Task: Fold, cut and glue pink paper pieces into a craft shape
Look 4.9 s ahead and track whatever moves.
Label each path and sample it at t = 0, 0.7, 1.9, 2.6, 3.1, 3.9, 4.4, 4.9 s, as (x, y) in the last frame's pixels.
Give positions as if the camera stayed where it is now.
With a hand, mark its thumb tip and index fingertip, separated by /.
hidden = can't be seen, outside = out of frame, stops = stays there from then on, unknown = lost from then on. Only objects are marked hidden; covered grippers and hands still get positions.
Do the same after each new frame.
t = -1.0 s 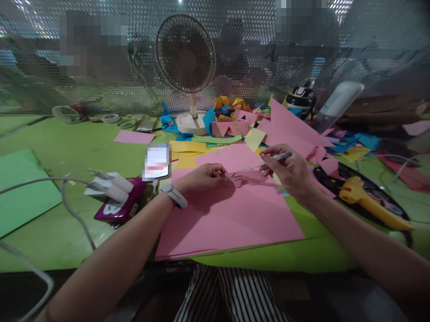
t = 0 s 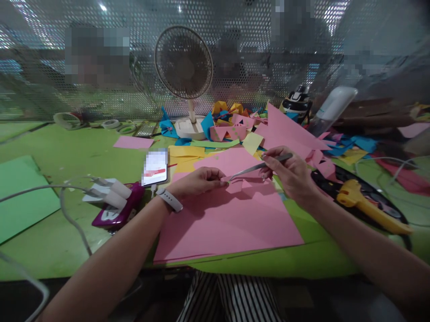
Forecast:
small folded pink paper piece: (231, 184) (232, 185) (233, 188) (233, 192) (233, 191) (234, 190) (238, 191) (235, 181)
left hand: (229, 184)/(227, 187) (228, 185)/(226, 188) (230, 188)/(227, 190) (228, 196)/(225, 194) (228, 190)/(226, 192) (228, 187)/(227, 191) (232, 189)/(229, 193) (233, 185)/(228, 193)
right hand: (267, 158)/(266, 155) (269, 156)/(269, 154) (267, 158)/(266, 153) (266, 159)/(264, 156) (269, 156)/(268, 153) (271, 155)/(271, 152) (248, 182)/(241, 173) (245, 183)/(240, 171)

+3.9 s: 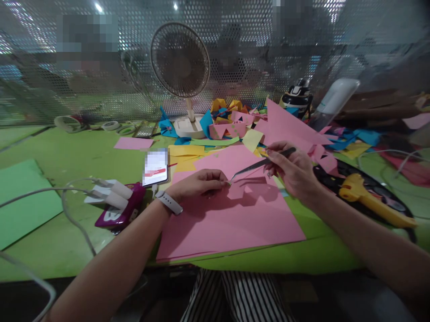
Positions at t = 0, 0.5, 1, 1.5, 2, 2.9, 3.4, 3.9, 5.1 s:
metal tweezers: (263, 163) (259, 169) (257, 168) (256, 171) (246, 160) (250, 166) stops
yellow hot glue gun: (368, 198) (368, 198) (368, 198) (368, 198) (368, 198) (360, 194) (358, 192) (361, 181) (256, 188)
small folded pink paper piece: (234, 188) (238, 188) (235, 179) (237, 186) (235, 181) (235, 181) (235, 181) (232, 181) (225, 182)
left hand: (228, 185)/(227, 189) (232, 187)/(230, 191) (233, 183)/(229, 191) (234, 183)/(230, 188) (206, 151)/(216, 164) (208, 168)/(219, 154) (225, 185)/(231, 172) (224, 184)/(229, 182) (219, 188)/(225, 184)
right hand: (271, 151)/(270, 149) (247, 179)/(241, 171) (245, 181)/(240, 169) (244, 179)/(239, 169) (248, 173)/(238, 167) (294, 157)/(279, 154) (362, 207)/(356, 194) (361, 200)/(356, 182) (254, 203)/(258, 194)

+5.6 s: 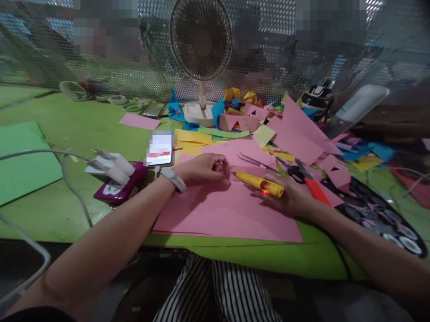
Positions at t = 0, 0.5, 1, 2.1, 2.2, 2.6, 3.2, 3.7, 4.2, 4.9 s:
yellow hot glue gun: (261, 184) (260, 183) (259, 183) (258, 183) (258, 183) (257, 183) (256, 185) (275, 179) (385, 211) (404, 214)
left hand: (223, 178)/(229, 175) (223, 178)/(229, 175) (222, 178)/(228, 174) (220, 178)/(227, 175) (220, 178)/(228, 175) (222, 177)/(227, 176) (226, 174)/(227, 175) (219, 176)/(227, 175) (222, 142)/(230, 158) (220, 140)/(230, 157)

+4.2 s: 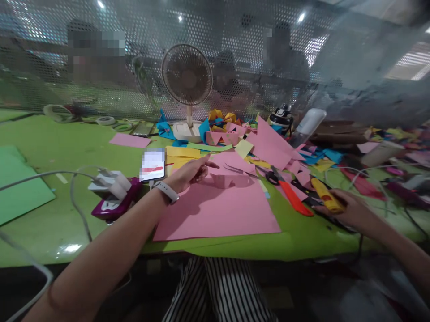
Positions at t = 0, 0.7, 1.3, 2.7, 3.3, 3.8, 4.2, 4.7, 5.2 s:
metal tweezers: (241, 171) (241, 171) (256, 158) (246, 167) (245, 168) (244, 168) (243, 168) (252, 163) (249, 167)
left hand: (211, 157)/(218, 169) (209, 155)/(218, 168) (191, 149)/(207, 153) (213, 156)/(229, 162) (215, 156)/(231, 164) (217, 157)/(233, 165) (218, 157)/(234, 165) (217, 158)/(219, 160) (223, 188)/(219, 186)
right hand: (316, 207)/(325, 195) (263, 176)/(263, 175) (262, 157)/(259, 155) (253, 162)/(253, 163) (249, 162)/(249, 163) (249, 163)/(248, 164) (248, 163)/(247, 164) (258, 157)/(256, 159) (251, 161)/(250, 162)

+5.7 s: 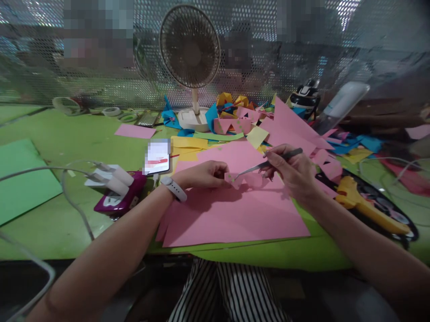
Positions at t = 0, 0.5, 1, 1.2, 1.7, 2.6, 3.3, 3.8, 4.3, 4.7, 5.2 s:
metal tweezers: (267, 164) (266, 167) (266, 167) (267, 167) (267, 167) (268, 165) (258, 164) stops
small folded pink paper piece: (232, 180) (232, 184) (232, 185) (232, 185) (233, 186) (233, 185) (242, 183) stops
left hand: (234, 187)/(227, 184) (234, 193)/(229, 189) (234, 196)/(230, 189) (233, 197)/(229, 189) (234, 197)/(231, 191) (236, 193)/(230, 189) (235, 189)/(230, 186) stops
right hand: (269, 154)/(268, 156) (269, 158)/(267, 159) (268, 159)/(266, 160) (267, 158)/(267, 160) (267, 158)/(268, 157) (270, 155)/(271, 156) (251, 181)/(245, 168) (252, 179)/(246, 166) stops

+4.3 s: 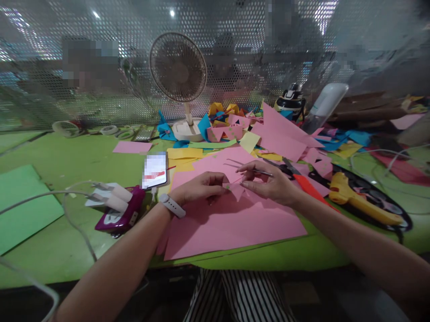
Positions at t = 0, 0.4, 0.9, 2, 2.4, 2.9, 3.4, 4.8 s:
metal tweezers: (251, 167) (251, 167) (250, 167) (259, 157) (257, 159) (257, 162) (250, 172) (252, 167)
small folded pink paper piece: (236, 189) (236, 188) (236, 189) (235, 169) (236, 171) (233, 172) (232, 180) (227, 177)
left hand: (230, 192)/(227, 194) (230, 193)/(227, 194) (229, 193)/(226, 193) (228, 172)/(229, 169) (228, 174)/(227, 174) (230, 176)/(228, 176) (207, 159)/(205, 156) (221, 168)/(222, 168)
right hand: (244, 185)/(237, 172) (245, 184)/(239, 172) (245, 184)/(239, 172) (247, 169)/(248, 157) (246, 169)/(246, 159) (247, 170)/(246, 159) (244, 180)/(235, 171) (259, 168)/(247, 163)

